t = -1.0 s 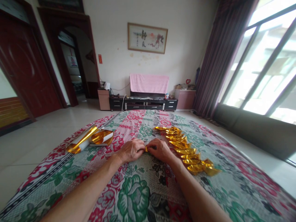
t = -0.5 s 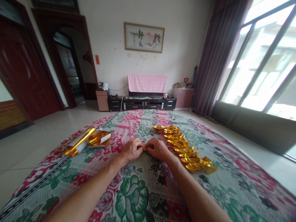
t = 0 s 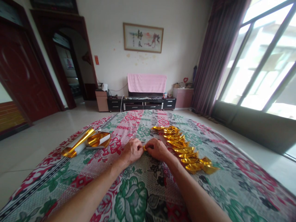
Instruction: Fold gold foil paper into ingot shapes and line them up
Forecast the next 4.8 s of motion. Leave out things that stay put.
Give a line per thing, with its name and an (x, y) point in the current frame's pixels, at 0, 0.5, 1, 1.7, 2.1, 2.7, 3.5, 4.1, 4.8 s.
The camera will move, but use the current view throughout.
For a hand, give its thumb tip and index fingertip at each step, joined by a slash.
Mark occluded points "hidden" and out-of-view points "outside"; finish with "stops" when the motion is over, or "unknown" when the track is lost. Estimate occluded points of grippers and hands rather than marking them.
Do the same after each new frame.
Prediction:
left hand: (140, 147)/(142, 150) (140, 147)/(141, 149) (141, 146)/(142, 149) (140, 147)/(141, 149) (140, 147)/(141, 149) (139, 147)/(142, 148) (138, 148)/(142, 148) (142, 148)/(142, 148) (134, 146)/(139, 144)

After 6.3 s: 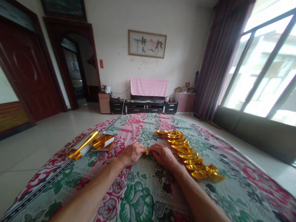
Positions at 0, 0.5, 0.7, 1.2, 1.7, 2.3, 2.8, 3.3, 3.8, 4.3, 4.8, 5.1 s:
left hand: (143, 153)/(147, 156) (144, 149)/(148, 147) (143, 148)/(147, 144) (142, 147)/(145, 143) (142, 150)/(147, 151) (142, 152)/(147, 154) (143, 150)/(147, 150) (143, 147)/(146, 147) (144, 149)/(146, 152) (143, 147)/(145, 150) (145, 148)/(148, 148) (146, 148)/(147, 150)

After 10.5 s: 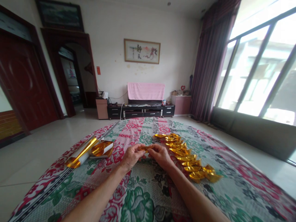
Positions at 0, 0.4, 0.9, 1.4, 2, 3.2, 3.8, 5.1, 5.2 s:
left hand: (145, 151)/(145, 146) (145, 152)/(145, 148) (144, 149)/(146, 149) (144, 149)/(146, 147) (144, 148)/(146, 146) (144, 151)/(146, 147) (146, 147)/(149, 145) stops
right hand: (148, 150)/(148, 149) (147, 152)/(147, 150) (146, 153)/(147, 150) (148, 150)/(147, 148) (152, 146)/(148, 147) (149, 149)/(146, 147) (153, 149)/(150, 144) (153, 145)/(149, 143) (153, 145)/(150, 143)

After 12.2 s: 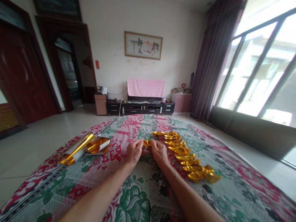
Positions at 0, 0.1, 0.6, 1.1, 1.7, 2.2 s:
right hand: (152, 140)/(148, 145) (151, 141)/(148, 144) (151, 142)/(148, 145) (153, 143)/(150, 139) (150, 146)/(146, 143) (150, 145)/(146, 144)

